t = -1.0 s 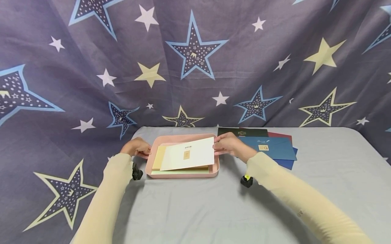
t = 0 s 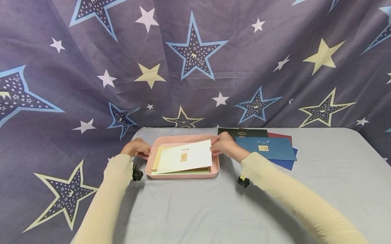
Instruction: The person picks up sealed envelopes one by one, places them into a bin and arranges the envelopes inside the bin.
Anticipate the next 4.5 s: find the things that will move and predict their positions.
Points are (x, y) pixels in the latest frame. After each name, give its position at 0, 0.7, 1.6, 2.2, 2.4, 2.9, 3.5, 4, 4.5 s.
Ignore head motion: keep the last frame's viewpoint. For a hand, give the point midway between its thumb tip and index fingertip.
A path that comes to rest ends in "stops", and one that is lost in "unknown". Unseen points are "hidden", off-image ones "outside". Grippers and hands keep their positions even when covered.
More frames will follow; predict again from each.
right hand: (205, 147) (202, 149) (202, 153) (203, 151) (206, 148) (217, 137) (246, 128) (270, 129) (281, 135)

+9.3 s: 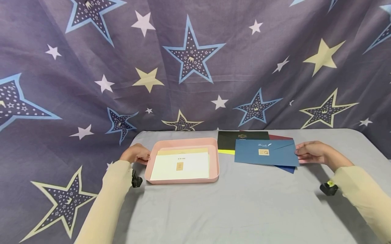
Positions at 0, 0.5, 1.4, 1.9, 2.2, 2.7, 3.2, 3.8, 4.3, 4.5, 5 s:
teal blue envelope: (266, 152) (264, 153) (261, 154) (260, 154) (260, 155) (259, 155) (257, 153) (250, 149) (240, 146) (237, 145) (230, 144)
right hand: (287, 151) (285, 150) (283, 152) (282, 152) (281, 152) (280, 153) (279, 152) (272, 147) (263, 142) (259, 141) (252, 139)

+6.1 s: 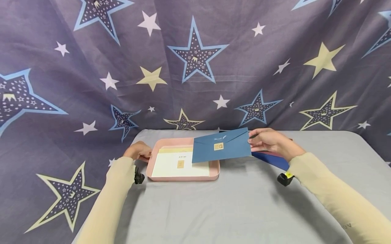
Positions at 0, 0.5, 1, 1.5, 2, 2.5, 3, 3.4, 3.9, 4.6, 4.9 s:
teal blue envelope: (221, 146) (217, 147) (216, 149) (214, 149) (211, 150) (208, 150) (205, 151) (202, 152) (199, 152) (196, 152) (194, 152)
right hand: (242, 139) (238, 140) (236, 141) (233, 141) (229, 141) (226, 141) (223, 141) (220, 142) (217, 142) (214, 143) (212, 143)

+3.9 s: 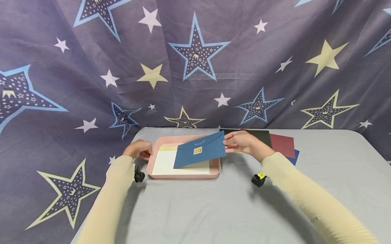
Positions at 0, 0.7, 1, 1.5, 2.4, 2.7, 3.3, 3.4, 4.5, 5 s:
teal blue envelope: (200, 150) (197, 150) (195, 150) (192, 152) (185, 154) (184, 153) (182, 153) stops
right hand: (218, 141) (214, 141) (213, 142) (211, 144) (205, 147) (204, 147) (202, 147) (202, 148) (203, 151) (204, 151)

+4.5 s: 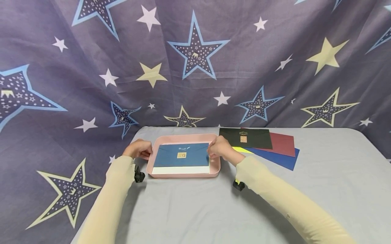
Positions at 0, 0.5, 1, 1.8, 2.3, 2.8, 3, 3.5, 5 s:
right hand: (203, 151) (204, 150) (215, 139) (251, 132) (257, 137) (257, 141) (257, 140) (258, 140) (262, 141)

